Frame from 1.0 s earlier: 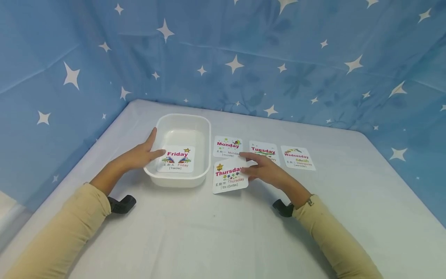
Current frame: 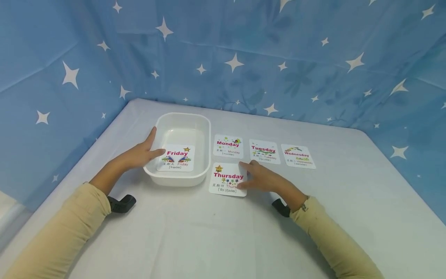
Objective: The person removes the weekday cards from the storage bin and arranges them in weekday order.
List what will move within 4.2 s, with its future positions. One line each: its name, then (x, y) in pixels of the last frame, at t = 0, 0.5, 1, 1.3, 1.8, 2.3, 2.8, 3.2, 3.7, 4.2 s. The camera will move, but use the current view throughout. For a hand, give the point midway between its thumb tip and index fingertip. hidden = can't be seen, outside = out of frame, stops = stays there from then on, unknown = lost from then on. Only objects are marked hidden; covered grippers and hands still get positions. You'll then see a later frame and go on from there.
Friday card: (177, 157) (177, 157) (177, 157) (177, 157) (177, 157) (177, 157) (177, 157) (169, 159) (165, 151) (164, 156)
right hand: (242, 175) (242, 178) (242, 178) (242, 178) (241, 173) (201, 144) (184, 159) (181, 153) (179, 129) (175, 136)

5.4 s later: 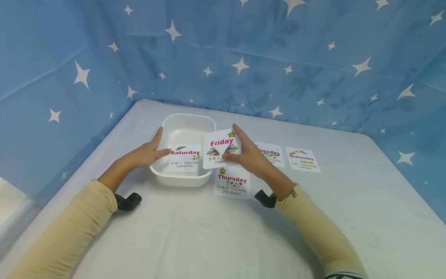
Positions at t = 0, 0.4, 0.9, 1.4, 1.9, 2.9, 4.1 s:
Friday card: (222, 148) (240, 157) (271, 175) (276, 178) (275, 181) (276, 186) (275, 186)
right hand: (231, 140) (250, 150) (280, 167) (284, 168) (282, 173) (281, 182) (281, 184)

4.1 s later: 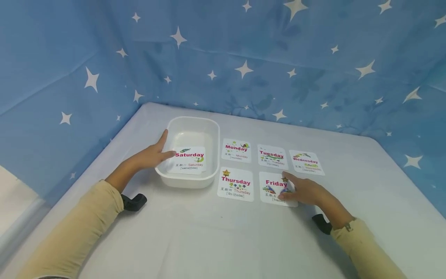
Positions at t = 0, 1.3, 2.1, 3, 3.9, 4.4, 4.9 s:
Saturday card: (189, 160) (187, 159) (187, 143) (192, 136) (238, 140) (275, 156) (306, 180)
right hand: (285, 187) (198, 153) (194, 135) (203, 127) (252, 132) (291, 148) (323, 171)

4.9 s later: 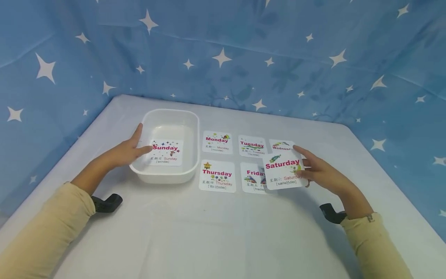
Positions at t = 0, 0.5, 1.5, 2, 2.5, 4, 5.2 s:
Saturday card: (284, 169) (299, 173) (297, 180) stops
right hand: (300, 160) (313, 164) (309, 176) (309, 179) (309, 179) (306, 174) (173, 147)

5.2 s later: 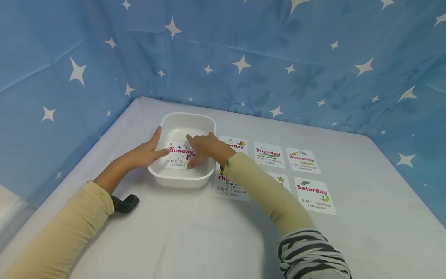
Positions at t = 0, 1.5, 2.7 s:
Sunday card: (181, 156) (216, 142) (279, 236)
right hand: (189, 150) (232, 131) (293, 225)

